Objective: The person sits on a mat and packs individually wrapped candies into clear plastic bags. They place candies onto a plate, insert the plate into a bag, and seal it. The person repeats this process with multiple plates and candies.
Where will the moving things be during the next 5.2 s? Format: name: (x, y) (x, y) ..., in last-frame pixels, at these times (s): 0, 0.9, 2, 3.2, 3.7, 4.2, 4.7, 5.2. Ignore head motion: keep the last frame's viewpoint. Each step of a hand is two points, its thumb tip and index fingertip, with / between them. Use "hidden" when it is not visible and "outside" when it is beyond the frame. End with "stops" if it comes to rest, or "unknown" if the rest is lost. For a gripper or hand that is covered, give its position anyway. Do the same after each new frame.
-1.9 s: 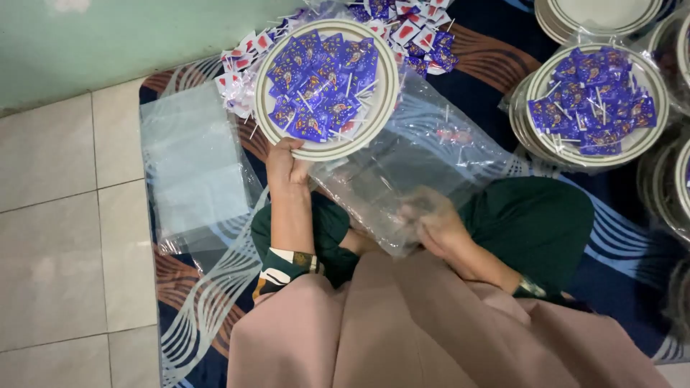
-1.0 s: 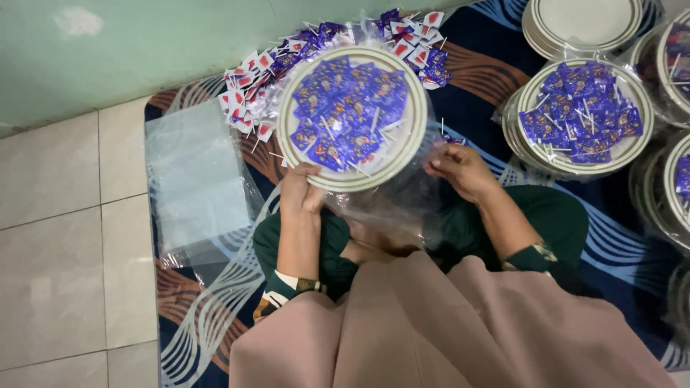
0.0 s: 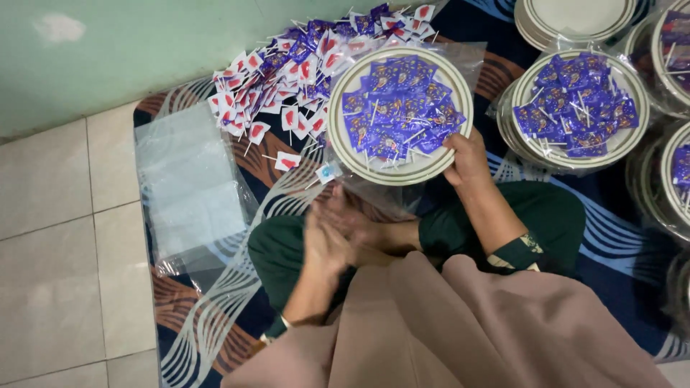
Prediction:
bagged plate of purple lollipops: (400, 116) (378, 205) (576, 263) (581, 224) (594, 223) stops
cream plate with striped rim: (578, 11) (578, 11) (578, 11) (578, 11) (578, 11) outside outside (400, 121)
left hand: (325, 196)/(335, 193) (308, 187)/(346, 173) (347, 219)/(360, 200) (378, 201)/(369, 171) (406, 201)/(372, 154) (403, 200)/(371, 154) (402, 199)/(371, 153) (324, 177)/(318, 160)
right hand: (440, 141)/(445, 121) (436, 215)/(425, 198) (632, 312)/(613, 296) (610, 236)/(635, 232) (497, 22)/(508, 6) (537, 24)/(555, 4) (510, 16)/(508, 13) (427, 131)/(439, 111)

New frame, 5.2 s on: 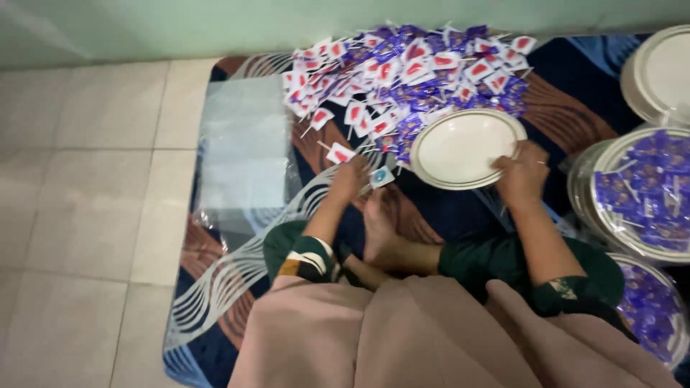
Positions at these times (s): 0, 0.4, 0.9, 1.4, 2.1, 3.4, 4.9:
cream plate with striped rim: (468, 149) (466, 151) (465, 154) (503, 138) (509, 142) (438, 184) (436, 171)
clear plastic bag: (246, 149) (246, 149) (310, 158) (331, 151) (333, 144) (345, 133) (357, 135)
left hand: (371, 179)/(370, 161) (298, 215)/(276, 181) (299, 185)/(307, 184) (301, 192)/(311, 182) (372, 169)/(358, 147) (393, 156)/(388, 155) (401, 182)/(407, 170)
right hand: (490, 165)/(509, 149) (509, 174)/(507, 151) (494, 165)/(506, 156) (533, 161)/(546, 138) (538, 168)/(557, 157) (474, 191)/(479, 175) (468, 195)/(479, 184)

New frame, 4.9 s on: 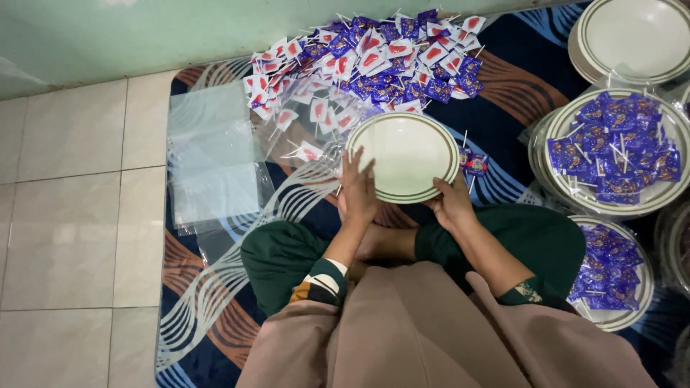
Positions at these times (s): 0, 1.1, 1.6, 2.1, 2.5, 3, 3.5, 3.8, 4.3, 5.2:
cream plate with striped rim: (402, 157) (418, 200) (418, 237) (423, 246) (425, 237) (426, 178) (406, 173) (411, 165) (383, 77) (384, 141)
clear plastic bag: (318, 131) (362, 156) (397, 166) (421, 188) (422, 188) (421, 165) (411, 170) (412, 161) (379, 62) (384, 156)
left hand: (370, 173)/(374, 160) (378, 212)/(357, 194) (375, 230)/(377, 219) (379, 242)/(381, 235) (385, 238)/(385, 235) (422, 233)/(429, 234) (392, 190)/(406, 200) (380, 143)/(397, 154) (295, 23)/(300, 55) (365, 209)/(348, 186)
right hand: (437, 177)/(447, 165) (468, 150)/(450, 124) (445, 186)/(441, 172) (478, 229)/(476, 223) (460, 238)/(469, 216) (454, 193)/(482, 180) (458, 181)/(482, 166) (453, 154)/(452, 154) (446, 24)/(452, 15) (434, 188)/(435, 177)

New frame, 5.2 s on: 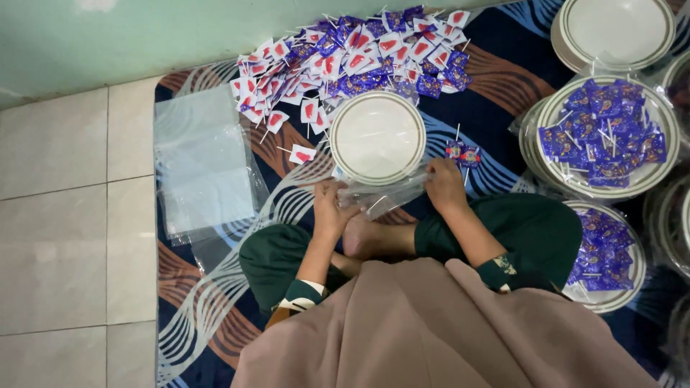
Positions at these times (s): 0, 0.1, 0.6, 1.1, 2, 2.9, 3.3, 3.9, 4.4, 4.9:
cream plate with striped rim: (377, 138) (379, 137) (360, 149) (366, 151) (373, 153) (382, 152) (387, 156) (387, 154) (392, 155) (393, 156)
clear plastic bag: (378, 153) (380, 152) (362, 166) (369, 174) (375, 168) (381, 163) (387, 166) (385, 163) (392, 160) (394, 163)
left hand: (362, 207)/(345, 184) (360, 208)/(346, 186) (318, 203)/(317, 199) (323, 222)/(321, 223) (330, 200)/(333, 207) (336, 183)/(333, 185) (342, 193)/(342, 192) (333, 181)/(336, 180) (349, 168)/(352, 172) (357, 174)/(362, 173)
right hand: (429, 182)/(429, 171) (431, 178)/(433, 169) (417, 194)/(409, 186) (433, 195)/(434, 194) (432, 176)/(429, 185) (422, 190)/(418, 184) (432, 172)/(434, 165) (424, 169)/(425, 166) (426, 168)/(429, 171) (448, 164)/(445, 165)

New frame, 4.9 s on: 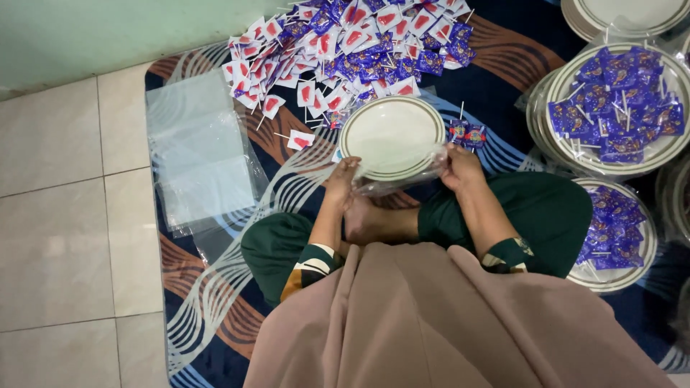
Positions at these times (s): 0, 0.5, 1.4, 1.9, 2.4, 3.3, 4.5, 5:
cream plate with striped rim: (392, 138) (395, 137) (408, 145) (412, 163) (395, 141) (384, 124) stops
clear plastic bag: (394, 145) (395, 143) (408, 150) (413, 167) (397, 146) (386, 125) stops
left hand: (356, 159)/(361, 157) (346, 151)/(346, 153) (388, 189)/(394, 160) (386, 194)/(389, 164) (371, 175)/(373, 150) (394, 175)/(386, 149) (332, 110)/(325, 94) (310, 136)/(312, 135)
right hand: (449, 144)/(447, 146) (422, 163)/(425, 157) (448, 160)/(436, 154) (462, 161)/(461, 150) (439, 142)/(444, 127) (387, 65)/(381, 33) (433, 74)/(426, 54) (456, 96)/(460, 84)

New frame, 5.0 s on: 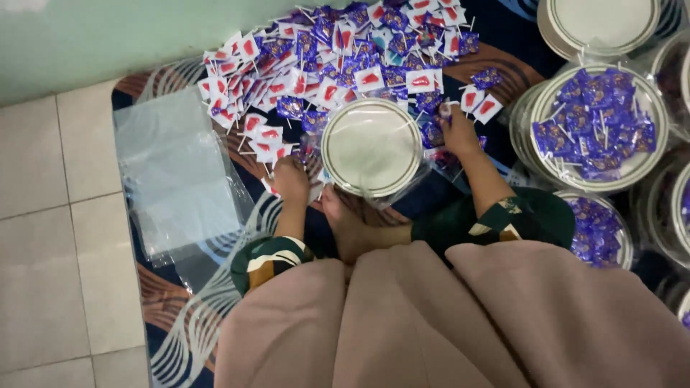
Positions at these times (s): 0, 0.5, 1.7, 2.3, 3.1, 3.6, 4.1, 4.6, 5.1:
purple wrapped lollipop: (305, 158) (352, 185) (363, 159) stops
purple wrapped lollipop: (445, 111) (459, 136) (369, 138) stops
purple wrapped lollipop: hidden (295, 170) (295, 170) (294, 167) (322, 170) (373, 167) (386, 157) stops
purple wrapped lollipop: hidden (444, 167) (444, 167) (436, 164) (412, 179) (396, 168) (396, 168) (398, 160) (396, 158)
left hand: (295, 161)/(297, 160) (351, 198)/(351, 202) (356, 203)/(353, 192) (292, 182)/(274, 167) (316, 196)/(320, 188) (383, 193)/(382, 183) (392, 211)/(382, 183) (380, 211)/(381, 198) (336, 215)/(331, 208)
right hand: (441, 119)/(444, 107) (454, 129)/(453, 126) (380, 198)/(379, 184) (434, 152)/(442, 149) (433, 191)/(436, 189) (456, 148)/(451, 143) (469, 141)/(468, 135) (386, 190)/(377, 182) (408, 169)/(404, 169)

